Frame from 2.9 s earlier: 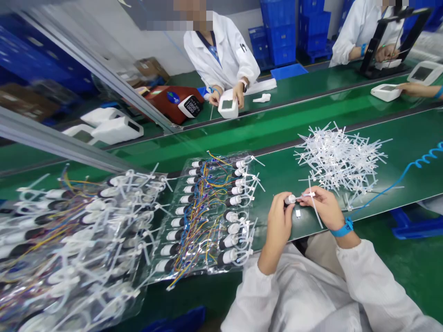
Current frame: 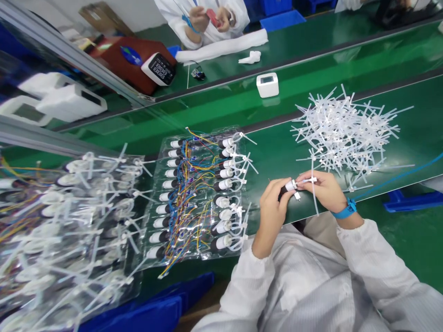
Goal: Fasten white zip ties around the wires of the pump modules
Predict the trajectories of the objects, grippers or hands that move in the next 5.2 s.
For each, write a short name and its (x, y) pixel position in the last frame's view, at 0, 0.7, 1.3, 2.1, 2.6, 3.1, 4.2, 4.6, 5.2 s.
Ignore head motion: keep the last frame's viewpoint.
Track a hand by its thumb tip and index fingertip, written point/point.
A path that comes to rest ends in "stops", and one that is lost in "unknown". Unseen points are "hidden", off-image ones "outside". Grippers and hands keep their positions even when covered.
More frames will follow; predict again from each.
black and white pump module: (289, 187) (289, 186) (292, 188) (275, 181) (271, 176) stops
white cross-shaped tie piece: (313, 181) (313, 177) (311, 175) (290, 164) stops
small metal valve with wires: (297, 196) (297, 196) (297, 196) (297, 196) (293, 190) (288, 188) stops
left hand: (291, 188)/(293, 182) (292, 187)/(293, 180) (291, 187)/(296, 180) (278, 183)/(279, 170) (289, 192)/(299, 183) (288, 190)/(292, 186) (287, 186)/(287, 183) stops
right hand: (298, 184)/(297, 184) (297, 183)/(298, 183) (299, 182)/(298, 186) (300, 176)/(299, 165) (304, 176)/(300, 177) (298, 182)/(294, 177) (292, 178)/(291, 175) (290, 180)/(292, 178) (290, 182)/(292, 179)

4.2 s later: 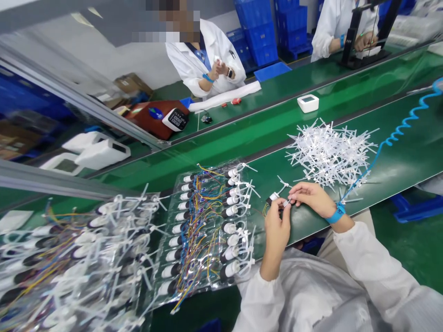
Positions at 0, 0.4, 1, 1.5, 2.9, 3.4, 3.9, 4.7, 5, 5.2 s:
left hand: (287, 205)/(288, 203) (285, 205)/(287, 204) (287, 206)/(288, 205) (286, 207)/(288, 207) (284, 208)/(287, 208) (285, 206)/(284, 204) (284, 206)/(286, 206) (286, 206)/(285, 201) (283, 206)/(280, 200) (282, 206)/(279, 198)
right hand: (290, 198)/(289, 195) (289, 199)/(291, 197) (289, 201)/(291, 198) (290, 203)/(289, 196) (289, 203)/(287, 208) (289, 202)/(286, 204) (289, 202)/(286, 206) (290, 200)/(284, 196) stops

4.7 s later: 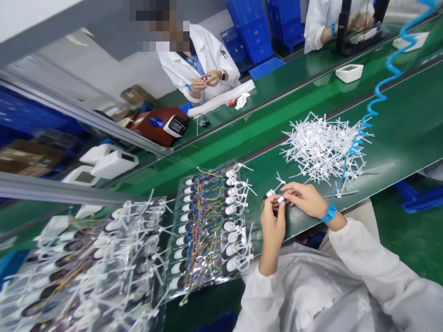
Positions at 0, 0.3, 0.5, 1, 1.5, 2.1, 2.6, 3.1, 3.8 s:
black and white pump module: (269, 195) (269, 195) (269, 195) hidden hidden (284, 213) (289, 219) (298, 226) (291, 213)
white cross-shaped tie piece: (282, 183) (282, 182) (282, 181) (284, 183) (283, 186) (281, 190) (289, 193) (297, 198) (296, 198)
small metal valve with wires: (281, 199) (279, 199) (278, 199) (282, 201) (283, 203) (274, 212) (278, 214) (286, 217) (284, 211)
left hand: (281, 203)/(280, 198) (279, 203)/(276, 197) (278, 203)/(274, 195) (284, 203)/(284, 194) (284, 208)/(285, 194) (282, 205)/(285, 205) (282, 212)/(293, 211) (292, 218)/(300, 221) (303, 218)/(293, 201)
right hand: (285, 197)/(279, 193) (285, 197)/(279, 192) (285, 197)/(279, 193) (286, 197)/(278, 193) (286, 194)/(279, 190) (295, 184)/(288, 178) (293, 208)/(278, 179) (295, 214)/(278, 181) (286, 207)/(282, 202)

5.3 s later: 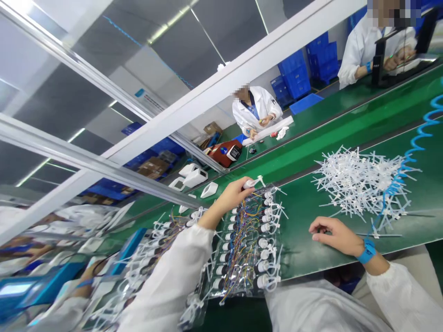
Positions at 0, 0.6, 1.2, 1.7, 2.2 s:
black and white pump module: (248, 184) (270, 187) (264, 189) stops
white cross-shaped tie piece: (260, 179) (277, 185) (273, 186) stops
left hand: (254, 189)/(253, 187) (269, 189)/(270, 186) (259, 197)/(265, 189) outside/(300, 309) (293, 318)/(291, 295)
right hand: (311, 238)/(310, 234) (310, 229)/(310, 230) (312, 227)/(312, 229) (312, 233)/(312, 238) (386, 230)/(382, 223)

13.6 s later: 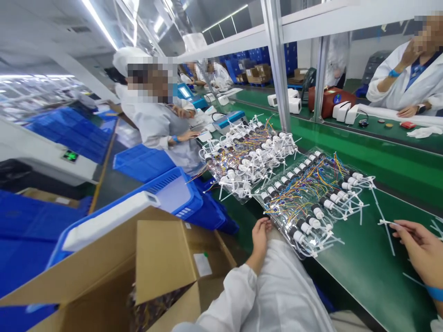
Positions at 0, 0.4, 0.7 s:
left hand: (269, 217)/(269, 219) (260, 201)/(262, 199) (266, 201)/(277, 197)

